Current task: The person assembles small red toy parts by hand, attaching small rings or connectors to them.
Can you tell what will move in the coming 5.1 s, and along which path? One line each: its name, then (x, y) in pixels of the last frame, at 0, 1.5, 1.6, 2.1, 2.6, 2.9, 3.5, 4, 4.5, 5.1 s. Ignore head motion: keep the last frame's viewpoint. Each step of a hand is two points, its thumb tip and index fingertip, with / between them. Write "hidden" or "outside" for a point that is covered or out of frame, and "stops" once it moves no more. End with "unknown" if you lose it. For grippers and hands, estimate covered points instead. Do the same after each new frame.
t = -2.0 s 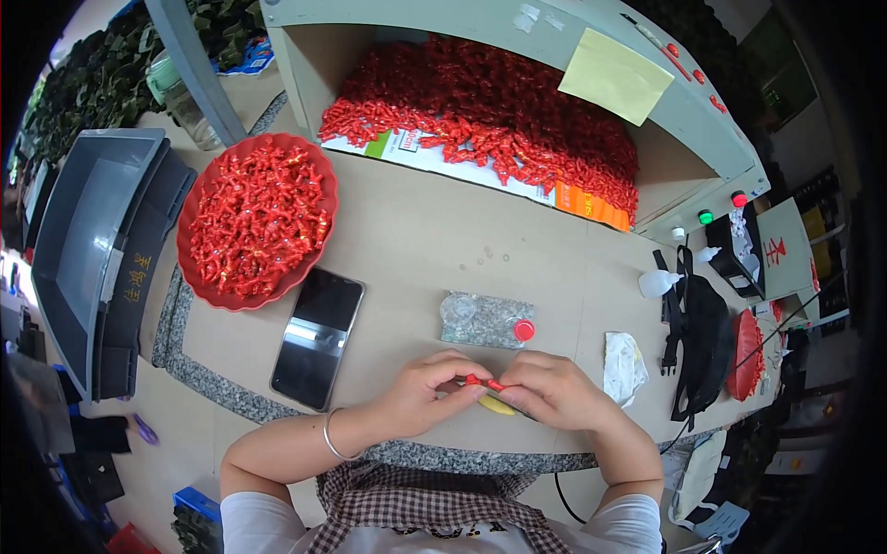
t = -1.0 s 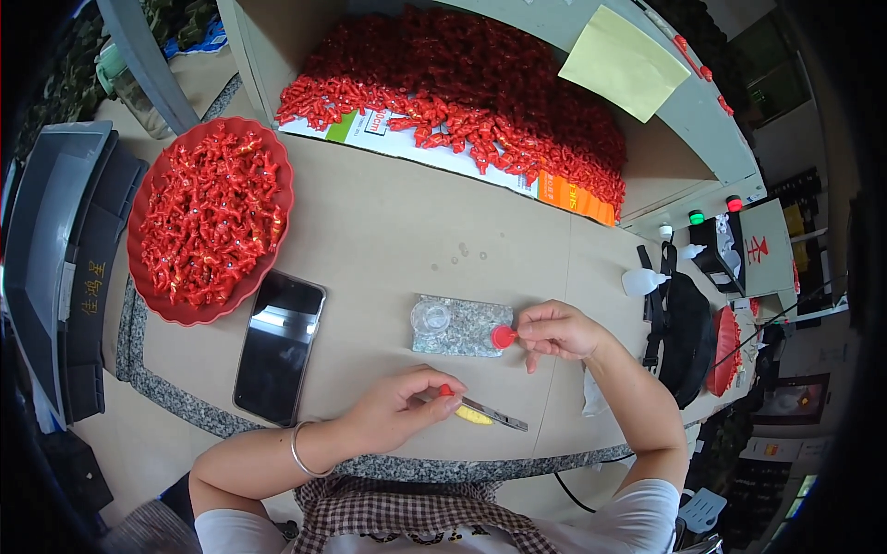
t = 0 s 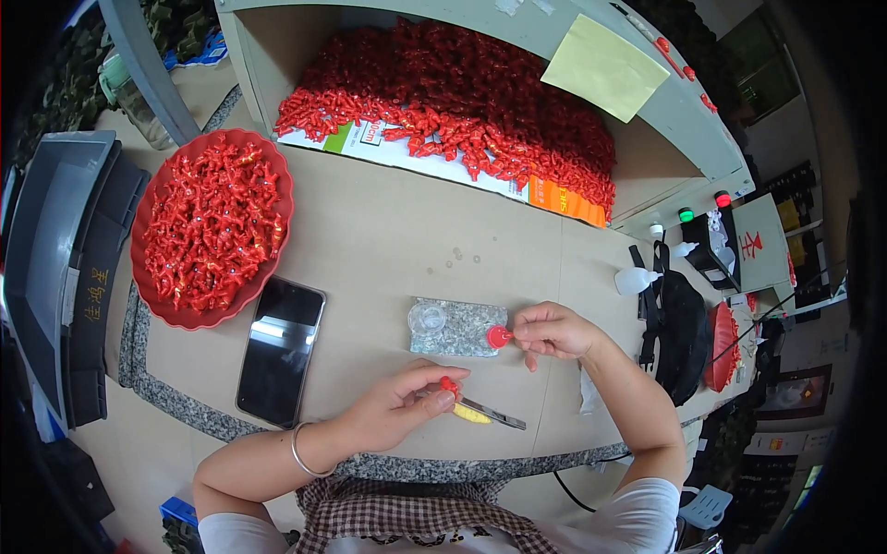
red toy figure body: (449, 386) (450, 384) (450, 382) (443, 370) (440, 368) (436, 365) (436, 368) (439, 369) (436, 359) (435, 360)
small red toy limb: (510, 334) (461, 395) (461, 392) (456, 378) (451, 371) (452, 371) (447, 372) (451, 372) (450, 364) (447, 365)
left hand: (448, 397)/(464, 376) (442, 393)/(458, 374) (442, 390)/(456, 371) (436, 380)/(447, 361) (433, 376)/(443, 358) (432, 375)/(442, 356) (430, 374)/(441, 358) (433, 375)/(441, 359) (431, 369)/(439, 352) (430, 370)/(438, 353)
right hand: (518, 328)/(523, 340) (470, 409)/(483, 402) (472, 405)/(484, 399) (466, 393)/(474, 384) (465, 382)/(463, 370) (459, 377)/(468, 368) (462, 381)/(459, 367) (457, 375)/(461, 369) (463, 366)/(463, 358) (455, 366)/(459, 360)

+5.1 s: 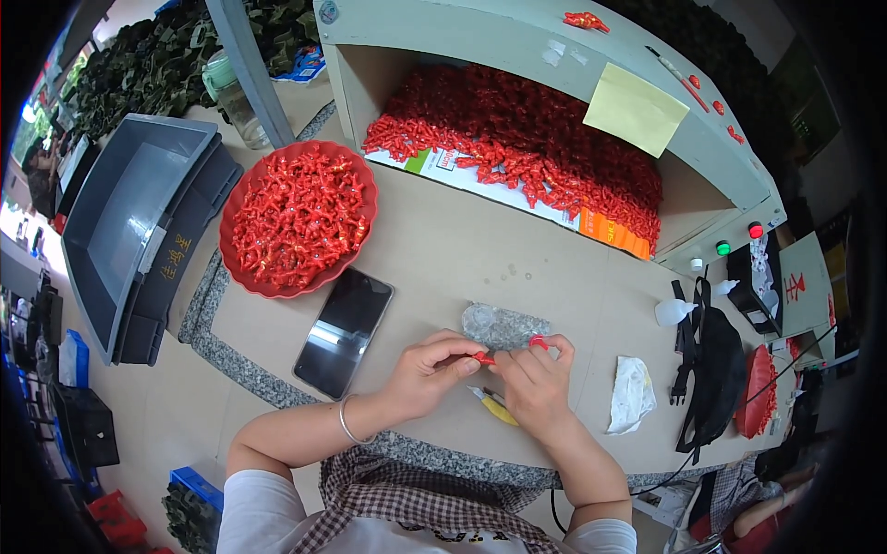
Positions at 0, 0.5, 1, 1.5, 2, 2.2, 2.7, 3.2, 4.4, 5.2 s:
red toy figure body: (480, 357) (479, 359) (478, 355) (481, 363) (478, 362) (479, 361) (475, 353) (475, 345) (464, 353) (478, 381)
small red toy limb: hidden hidden hidden hidden hidden hidden hidden hidden (635, 240) (500, 391)
left hand: (474, 365)/(483, 351) (475, 367)/(483, 351) (474, 362)/(481, 350) (473, 366)/(483, 352) (472, 365)/(480, 351) (471, 367)/(481, 350) (472, 369)/(483, 335) (470, 358)/(481, 317) (474, 367)/(481, 335) (484, 388)/(495, 382)

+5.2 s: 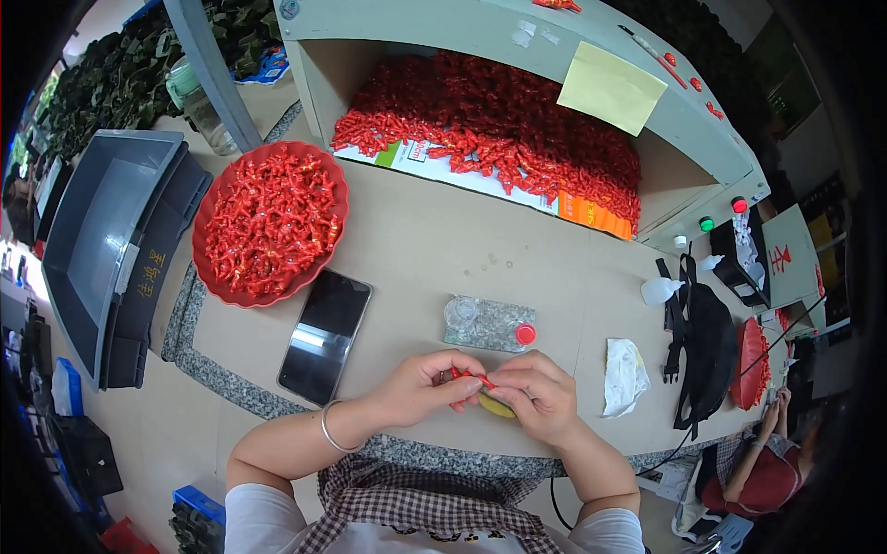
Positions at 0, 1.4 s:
small red toy limb: (488, 384) (527, 344)
right hand: (495, 388)/(493, 373) (546, 363)/(534, 347)

